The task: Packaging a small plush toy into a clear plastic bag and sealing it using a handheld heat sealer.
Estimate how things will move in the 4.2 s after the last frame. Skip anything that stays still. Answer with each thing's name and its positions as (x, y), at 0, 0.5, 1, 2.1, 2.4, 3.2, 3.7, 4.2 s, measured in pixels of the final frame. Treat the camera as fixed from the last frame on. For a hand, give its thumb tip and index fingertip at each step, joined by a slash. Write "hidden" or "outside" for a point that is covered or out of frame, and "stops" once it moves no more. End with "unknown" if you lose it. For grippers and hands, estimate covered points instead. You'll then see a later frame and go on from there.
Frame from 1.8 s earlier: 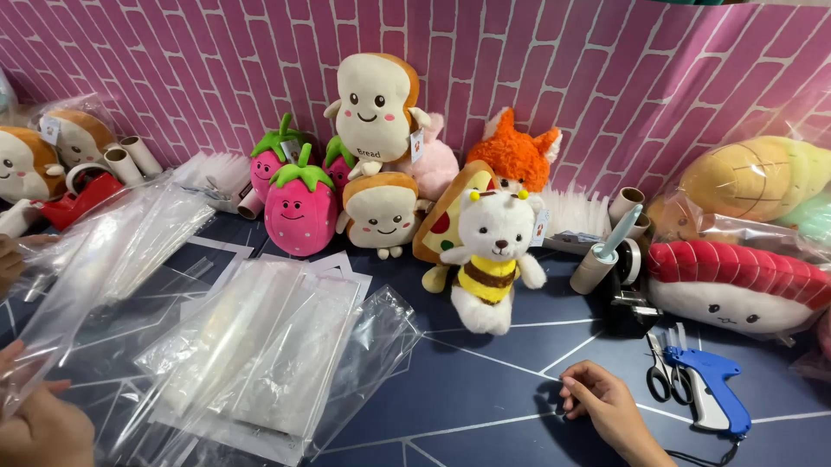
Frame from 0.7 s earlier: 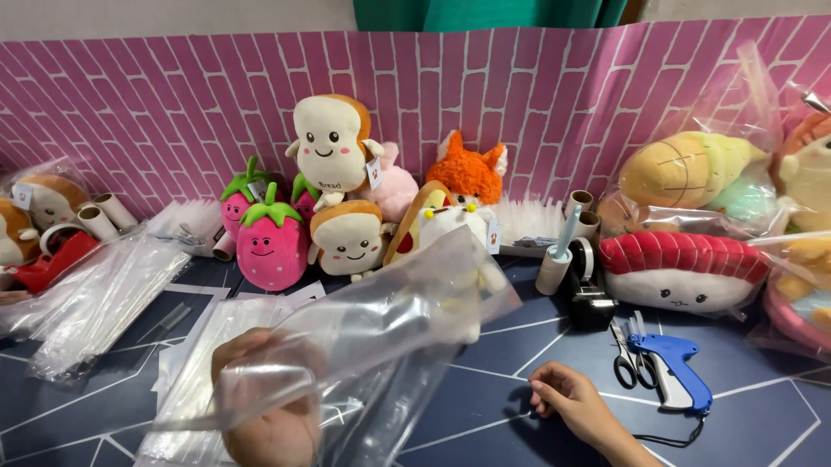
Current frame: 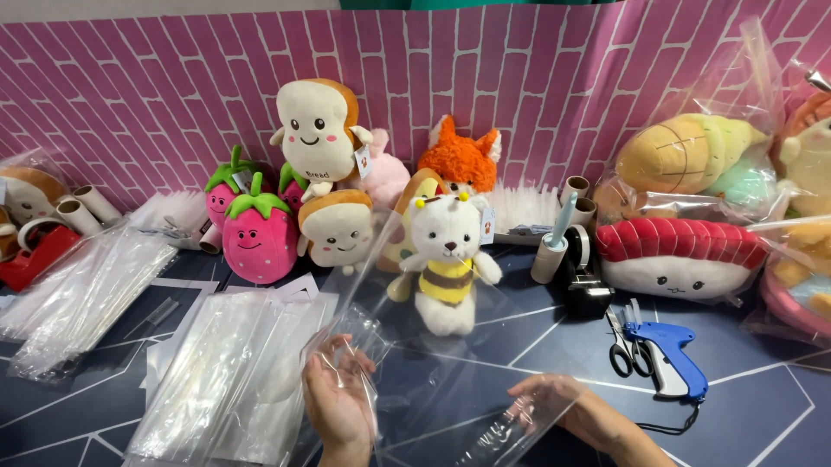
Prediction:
clear plastic bag: (448, 363) (425, 389) (494, 388) (462, 390) (475, 400) (463, 395) (449, 385) (451, 415)
clear plastic bag: (334, 371) (334, 371) (334, 371) (238, 370) (232, 375) stops
left hand: (312, 357)/(338, 340) (304, 378)/(321, 349) outside/(407, 426) (308, 388)/(278, 345) (403, 453)/(400, 401) (347, 419)/(347, 388) (315, 331)/(316, 307) (343, 333)/(361, 341)
right hand: (550, 382)/(509, 397) (521, 393)/(511, 389) (567, 351)/(567, 360) (559, 348)/(554, 357) (560, 346)/(557, 357) (568, 357)/(574, 370) (567, 388)/(579, 409) (533, 377)/(550, 393)

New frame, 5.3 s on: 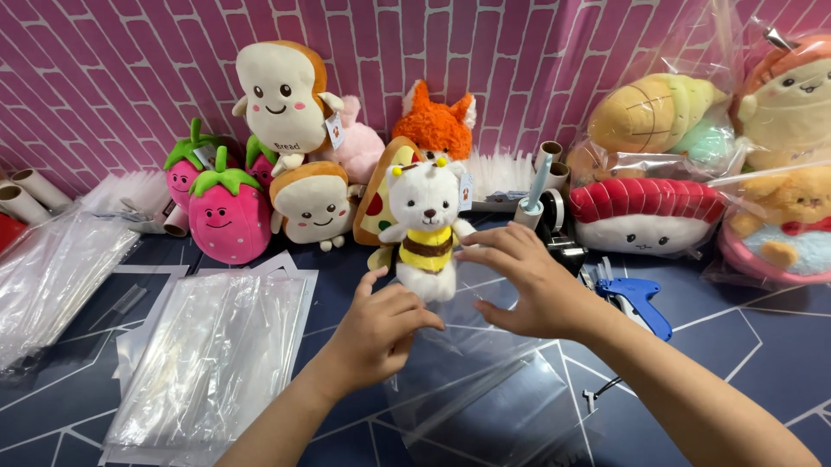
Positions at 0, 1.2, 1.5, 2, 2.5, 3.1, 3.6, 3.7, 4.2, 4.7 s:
white bear plush in bee costume: (426, 232) (426, 232) (426, 232) (426, 236) (445, 249) (450, 277) (434, 289) (433, 289) (437, 286) (454, 317)
clear plastic bag: (483, 389) (459, 354) (454, 350) (441, 336) (453, 354) (458, 369) (451, 358) (451, 358) (450, 354) (459, 364)
left hand: (406, 328)/(438, 328) (388, 298)/(395, 310) (381, 292)/(393, 291) (401, 278)/(405, 274) (409, 295)/(414, 293) (414, 308)/(419, 310) (398, 302)/(400, 304) (397, 299)/(398, 302) (395, 292)/(398, 294) (404, 285)/(407, 290)
right hand: (475, 308)/(454, 264) (479, 291)/(485, 302) (474, 285)/(476, 296) (460, 267)/(457, 265) (467, 281)/(465, 282) (488, 290)/(492, 293) (487, 300)/(493, 304) (491, 296)/(493, 298) (485, 280)/(489, 284) (489, 294)/(481, 284)

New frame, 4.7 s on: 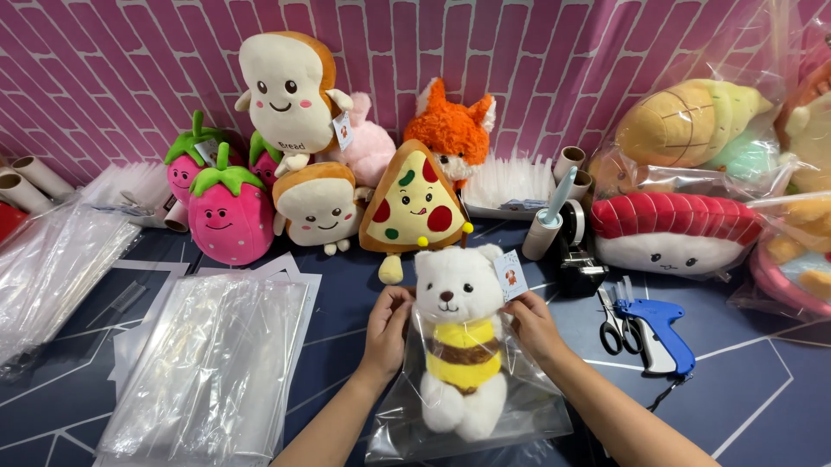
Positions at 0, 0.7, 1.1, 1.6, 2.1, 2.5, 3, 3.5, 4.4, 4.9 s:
white bear plush in bee costume: (462, 340) (470, 354) (463, 355) (476, 362) (456, 388) (462, 390) (486, 383) (464, 349) (491, 342) (451, 375)
clear plastic bag: (465, 387) (485, 390) (478, 394) (492, 391) (469, 389) (471, 382) (487, 369) (470, 339) (488, 299) (460, 319)
left hand: (409, 300)/(412, 306) (410, 307)/(416, 316) (402, 306)/(409, 317) (403, 307)/(411, 319) (403, 303)/(409, 306) (402, 294)/(402, 283) (436, 310)/(462, 304) (405, 268)/(431, 261) (355, 233)/(385, 238) (349, 266)/(375, 212)
right hand: (500, 310)/(491, 299) (530, 297)/(526, 289) (529, 311)/(521, 310) (513, 296)/(508, 304) (511, 293)/(507, 301) (528, 283)/(524, 288) (562, 273)/(558, 270) (535, 274)/(532, 273) (644, 235)/(638, 224) (601, 236)/(595, 224)

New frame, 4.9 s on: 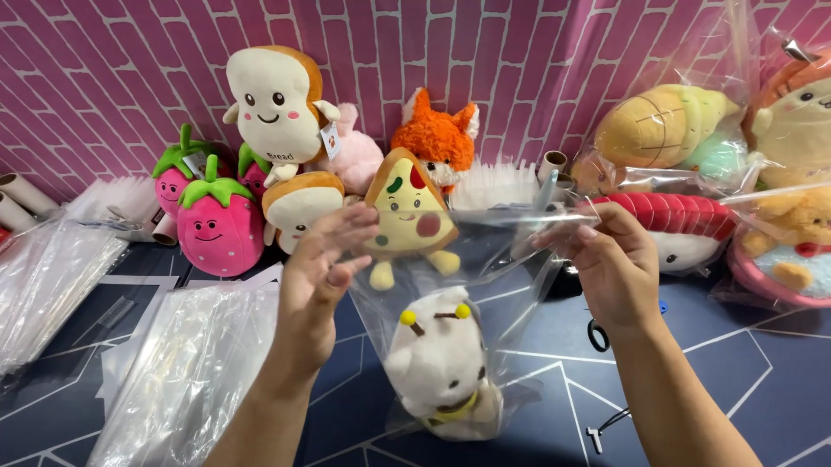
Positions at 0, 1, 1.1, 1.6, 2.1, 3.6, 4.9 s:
white bear plush in bee costume: (444, 370) (441, 374) (445, 372) (437, 389) (431, 387) (429, 371) (438, 385)
clear plastic bag: (452, 318) (439, 322) (447, 316) (475, 340) (469, 345) (464, 370) (473, 390)
left hand: (343, 267)/(366, 217) (365, 381)/(415, 300) (400, 415)/(406, 294) (412, 389)/(420, 307) (410, 372)/(426, 312) (359, 394)/(336, 343) (381, 400)/(327, 332)
right hand: (583, 234)/(576, 222) (538, 208)/(531, 209) (556, 195)/(549, 200) (665, 184)/(642, 191) (632, 240)/(631, 261) (543, 373)/(520, 346) (502, 360)/(501, 362)

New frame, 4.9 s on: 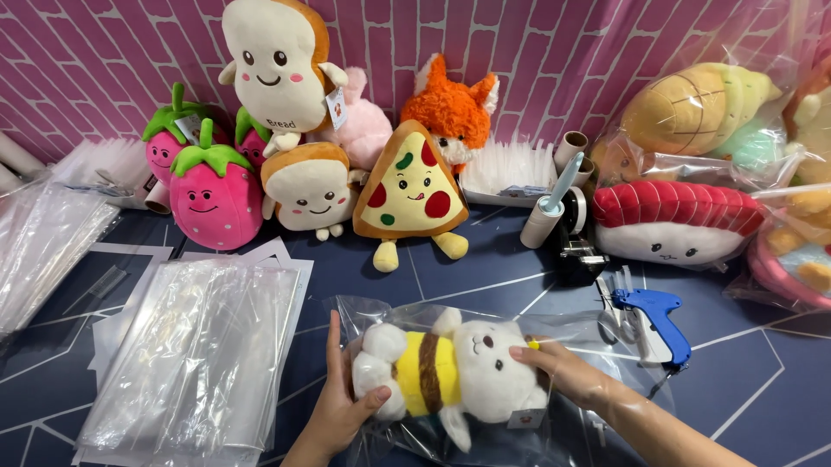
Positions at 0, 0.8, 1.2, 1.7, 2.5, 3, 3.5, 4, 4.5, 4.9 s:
white bear plush in bee costume: (444, 372) (446, 383) (455, 388) (456, 401) (460, 363) (482, 329) (488, 332) (479, 333) (480, 343) (472, 325)
clear plastic bag: (480, 379) (496, 372) (481, 368) (476, 371) (451, 330) (484, 284) (484, 293) (486, 304) (485, 305) (481, 278)
left hand: (387, 387)/(331, 313) (325, 332)/(372, 331) (399, 327)/(413, 349) (429, 395)/(446, 355) (394, 394)/(406, 316) (415, 294)/(435, 275) (414, 293)/(414, 296) (408, 269)/(419, 250) (413, 315)/(432, 249) (384, 248)/(414, 248)
right hand: (512, 349)/(509, 349) (655, 304)/(641, 306) (612, 399)/(602, 418) (604, 391)/(602, 403) (507, 342)/(503, 282) (536, 332)/(556, 269) (583, 276)/(565, 278) (577, 264)/(563, 263) (588, 252)/(574, 256) (593, 239)/(584, 239)

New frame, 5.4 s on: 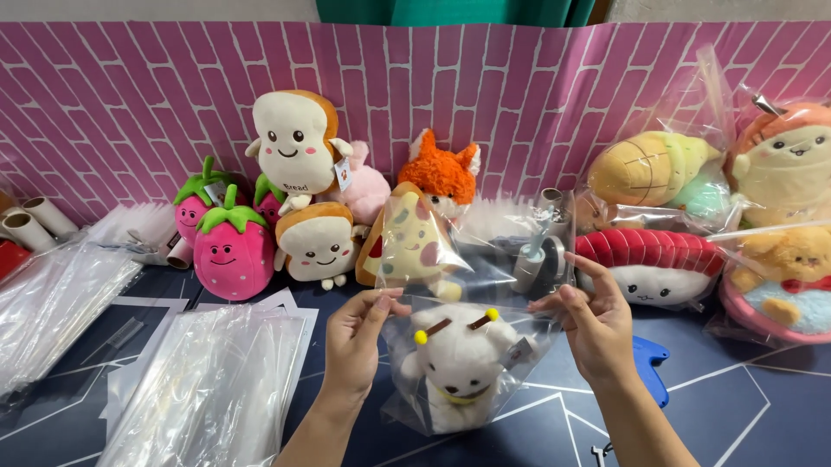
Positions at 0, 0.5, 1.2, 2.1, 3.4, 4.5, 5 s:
white bear plush in bee costume: (461, 366) (460, 363) (463, 361) (458, 360) (458, 382) (467, 381) (448, 380)
clear plastic bag: (465, 318) (468, 318) (475, 314) (469, 325) (469, 341) (475, 339) (462, 337)
left hand: (386, 299)/(401, 294) (394, 307)/(377, 283) (373, 293)/(370, 289) (371, 275)/(383, 283) (347, 270)/(354, 244) (370, 331)/(363, 254) (401, 316)/(418, 316)
right hand: (566, 288)/(567, 257) (576, 296)/(561, 295) (569, 291)/(580, 290) (582, 265)/(568, 270) (605, 258)/(616, 241) (588, 305)/(550, 256) (549, 319)/(542, 328)

